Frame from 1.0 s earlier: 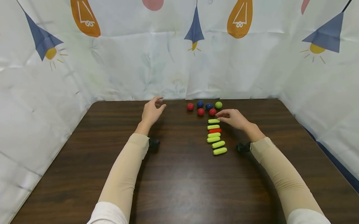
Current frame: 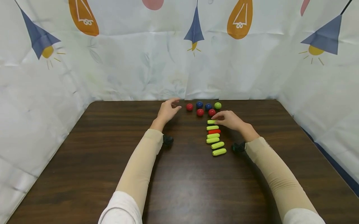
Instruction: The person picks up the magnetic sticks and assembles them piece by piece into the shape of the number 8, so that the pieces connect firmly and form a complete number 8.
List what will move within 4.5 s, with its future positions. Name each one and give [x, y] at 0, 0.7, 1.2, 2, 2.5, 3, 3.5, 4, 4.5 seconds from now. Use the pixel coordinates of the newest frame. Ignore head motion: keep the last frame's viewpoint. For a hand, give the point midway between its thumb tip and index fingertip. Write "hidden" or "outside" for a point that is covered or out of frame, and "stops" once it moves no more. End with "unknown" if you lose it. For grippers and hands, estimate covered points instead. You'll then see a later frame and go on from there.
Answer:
red magnetic ball: [190, 108] [190, 108] [190, 107] [190, 106] [185, 107] [181, 108] [176, 110] [176, 112] [177, 114]
yellow-green magnetic stick: [213, 122] [213, 122] [213, 121] [213, 121] [212, 120] [210, 120] [206, 120] [203, 120] [200, 121]
left hand: [175, 102] [182, 104] [185, 105] [185, 105] [181, 106] [176, 107] [171, 109] [171, 111] [171, 113]
right hand: [209, 121] [209, 122] [209, 121] [209, 121] [208, 120] [206, 120] [203, 121] [199, 121] [195, 122]

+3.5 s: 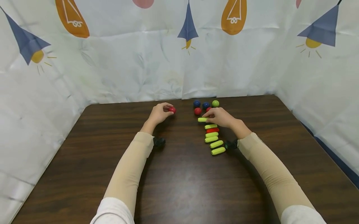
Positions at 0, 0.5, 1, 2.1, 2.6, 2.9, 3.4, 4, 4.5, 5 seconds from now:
red magnetic ball: [173, 110] [172, 112] [173, 114] [173, 118] stops
yellow-green magnetic stick: [204, 119] [201, 120] [197, 121] [188, 121] [185, 121] stops
left hand: [167, 109] [167, 111] [168, 113] [168, 118] stops
right hand: [200, 120] [197, 120] [192, 122] [182, 121] [180, 121] [179, 121] [179, 121] [186, 116] [200, 108] [205, 110]

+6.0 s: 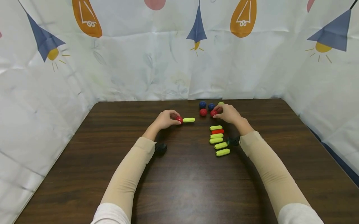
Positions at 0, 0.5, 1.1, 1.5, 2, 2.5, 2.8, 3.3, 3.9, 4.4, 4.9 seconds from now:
red magnetic ball: [214, 113] [207, 116] [201, 119] stops
yellow-green magnetic stick: [216, 128] [216, 128] [216, 128] [216, 128] [216, 128] [216, 128] [216, 128] [216, 128] [216, 128] [216, 128] [208, 124]
right hand: [209, 114] [202, 117] [196, 119] [195, 119] [195, 120] [195, 120] [198, 120] [204, 122] [210, 128] [210, 128] [202, 125]

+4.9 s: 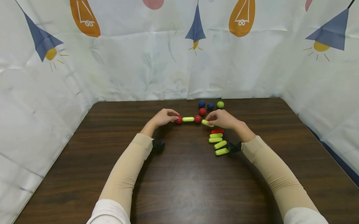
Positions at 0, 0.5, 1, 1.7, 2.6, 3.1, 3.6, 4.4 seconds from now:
yellow-green magnetic stick: [208, 123] [196, 125] [190, 127] [175, 140] [178, 135] [180, 131] [179, 129] [178, 128]
right hand: [201, 124] [190, 123] [183, 126] [165, 139] [171, 136] [173, 132] [174, 130] [177, 127]

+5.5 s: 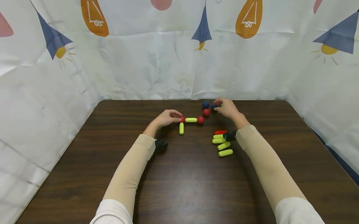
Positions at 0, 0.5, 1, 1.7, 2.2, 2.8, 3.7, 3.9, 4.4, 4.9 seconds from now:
blue magnetic ball: [215, 107] [214, 109] [215, 109] [215, 106] [210, 110] [202, 116] [188, 130] [186, 133] [185, 135] [184, 136]
right hand: [209, 105] [208, 107] [209, 109] [209, 106] [204, 110] [194, 116] [181, 131] [179, 134] [177, 137] [176, 138]

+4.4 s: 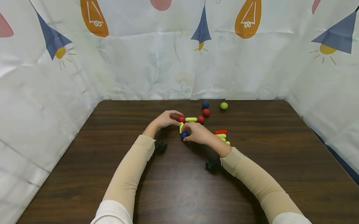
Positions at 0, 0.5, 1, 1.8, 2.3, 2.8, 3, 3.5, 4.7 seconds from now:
right hand: [177, 137] [175, 138] [176, 137] [180, 136] [190, 125] [202, 112] stops

